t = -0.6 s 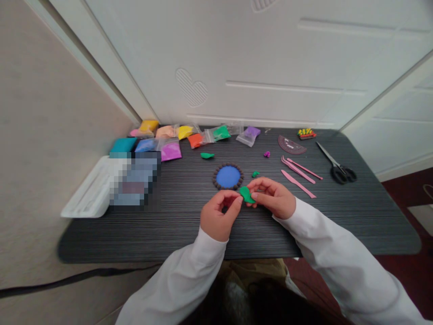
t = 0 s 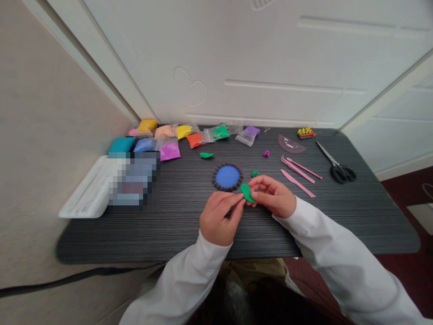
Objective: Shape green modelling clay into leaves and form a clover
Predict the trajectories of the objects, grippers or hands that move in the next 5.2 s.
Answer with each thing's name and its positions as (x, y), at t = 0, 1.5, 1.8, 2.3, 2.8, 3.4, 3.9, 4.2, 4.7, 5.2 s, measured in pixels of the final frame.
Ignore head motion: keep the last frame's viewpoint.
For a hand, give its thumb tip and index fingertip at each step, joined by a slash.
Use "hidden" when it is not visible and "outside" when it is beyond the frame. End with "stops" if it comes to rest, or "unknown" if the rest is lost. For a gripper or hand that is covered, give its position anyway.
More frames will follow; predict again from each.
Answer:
two-lobed green clay leaf piece: (247, 193) (244, 196) (244, 198) (247, 203) stops
flat pink clay knife: (298, 183) (298, 183) (298, 183) (298, 183) (298, 183) (298, 183) (282, 184) (264, 188) (262, 184) (260, 185)
left hand: (241, 205)/(245, 197) (244, 199)/(240, 195) (242, 199)/(240, 198) (246, 204)/(243, 203) (239, 207)/(240, 198) (240, 210)/(241, 197) (241, 209)/(245, 200) (244, 213)/(249, 204) stops
right hand: (253, 196)/(250, 186) (249, 201)/(248, 191) (254, 194)/(251, 186) (306, 164)/(304, 161) (307, 161)/(307, 160) (296, 170)/(296, 165) (278, 184)/(274, 185) (260, 191)/(249, 192) (257, 190)/(249, 194) (255, 192)/(247, 194)

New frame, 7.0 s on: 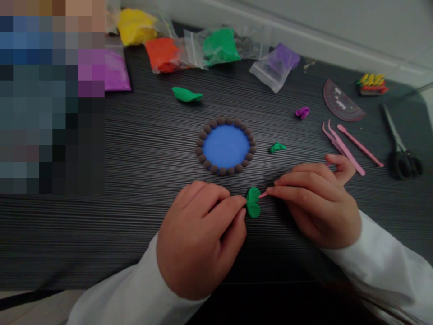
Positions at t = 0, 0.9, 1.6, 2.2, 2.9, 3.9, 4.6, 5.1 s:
flat pink clay knife: (295, 181) (292, 188) (299, 196) (297, 196) (308, 208) (304, 207) (305, 212) (311, 219)
left hand: (242, 214)/(248, 202) (241, 211)/(247, 203) (241, 211)/(246, 203) (241, 211)/(246, 203) (248, 216)/(249, 209) (249, 217)/(249, 209) (249, 218)/(249, 211) (253, 222)/(252, 216)
right hand: (287, 193)/(270, 194) (282, 198)/(268, 194) (287, 205)/(277, 198) (281, 206)/(269, 198) (290, 216)/(280, 209) (289, 217)/(278, 208) (287, 221)/(276, 212) (293, 227)/(282, 216)

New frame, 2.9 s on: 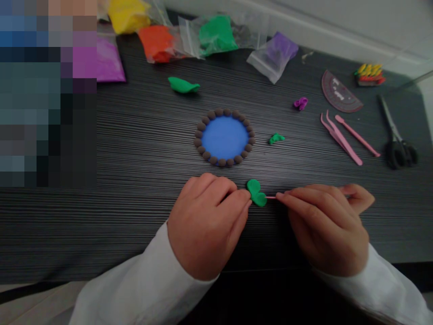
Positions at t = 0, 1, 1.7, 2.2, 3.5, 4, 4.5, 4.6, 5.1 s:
two-lobed green clay leaf piece: (256, 193) (256, 192) (257, 193) (257, 195) (262, 195) (259, 196) (251, 206) (235, 202) (143, 131)
flat pink clay knife: (306, 196) (302, 196) (303, 200) (309, 206) (334, 187) (332, 188) (343, 193) (331, 183) hidden
left hand: (247, 206)/(248, 200) (248, 206)/(248, 200) (248, 207)/(248, 201) (252, 211)/(251, 206) (254, 211)/(251, 196) (255, 204)/(255, 182) (248, 214)/(244, 194) (232, 212)/(225, 190) (151, 145)/(135, 127)
right hand: (289, 205)/(278, 198) (287, 206)/(276, 197) (285, 209)/(275, 202) (291, 215)/(280, 205) (322, 188)/(321, 175) (327, 187)/(324, 173) (327, 183)/(321, 167) (314, 172)/(309, 149) (276, 142)/(273, 138)

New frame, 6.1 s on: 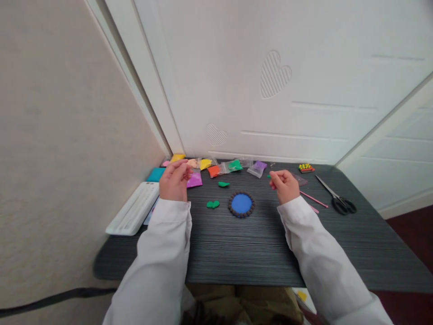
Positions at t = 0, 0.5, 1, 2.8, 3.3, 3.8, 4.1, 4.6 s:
small green clay lump: (270, 178) (274, 177) hidden hidden (264, 189) (266, 185) (267, 186) (255, 189)
left hand: (184, 164)/(186, 162) (209, 183)/(209, 179) (213, 187)/(213, 186) (232, 208)/(233, 211) (227, 195)/(233, 206) (231, 201)/(234, 207) (234, 211)/(239, 212) (239, 207)/(243, 204)
right hand: (272, 172)/(273, 175) (273, 177)/(269, 176) (264, 184)/(265, 184) (259, 187)/(261, 184) (254, 190)/(266, 192) (258, 186)/(267, 185) (260, 188)/(265, 184) (257, 188)/(256, 188)

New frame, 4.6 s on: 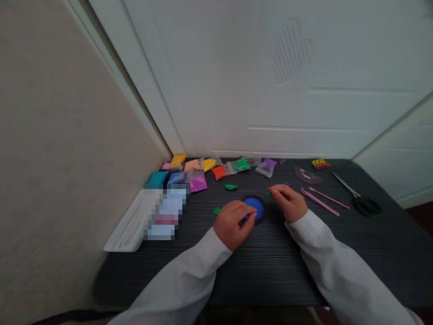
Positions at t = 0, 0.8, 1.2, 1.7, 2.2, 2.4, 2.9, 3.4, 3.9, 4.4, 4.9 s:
small green clay lump: (269, 192) (261, 199) (259, 200) (260, 199) (261, 201) (262, 202) (262, 204) (263, 203) (264, 206) (304, 196) (316, 248)
left hand: (255, 216)/(258, 212) (260, 205)/(261, 196) (258, 204)/(258, 202) (258, 203)/(256, 201) (260, 205)/(259, 200) (260, 203)/(258, 203) (257, 199)/(261, 198) (259, 201)/(265, 210) (260, 202)/(267, 211) (262, 206)/(269, 208) (313, 250)/(306, 245)
right hand: (273, 191)/(270, 190) (266, 199)/(268, 202) (265, 203)/(262, 197) (268, 199)/(266, 199) (266, 204)/(265, 198) (266, 204)/(265, 202) (263, 209)/(266, 203) (267, 209)/(261, 199) (267, 211)/(262, 200) (298, 200)/(295, 194) (326, 266)/(318, 248)

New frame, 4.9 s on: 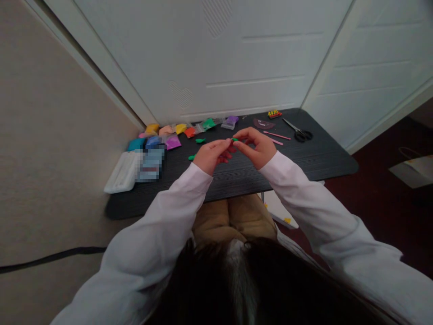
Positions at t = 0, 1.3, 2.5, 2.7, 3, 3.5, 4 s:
small green clay lump: (234, 141) (221, 123) (216, 132) (216, 131) (218, 129) (221, 130) (215, 137)
left hand: (231, 141)/(234, 146) (204, 126)/(208, 128) (206, 133)/(211, 136) (205, 133)/(210, 136) (205, 133)/(209, 136) (208, 135)/(211, 135) (215, 139)/(216, 137)
right hand: (236, 145)/(234, 139) (222, 122)/(219, 121) (216, 129)/(221, 133) (217, 129)/(219, 130) (218, 128)/(217, 129) (222, 123)/(225, 134) (216, 132)/(219, 141)

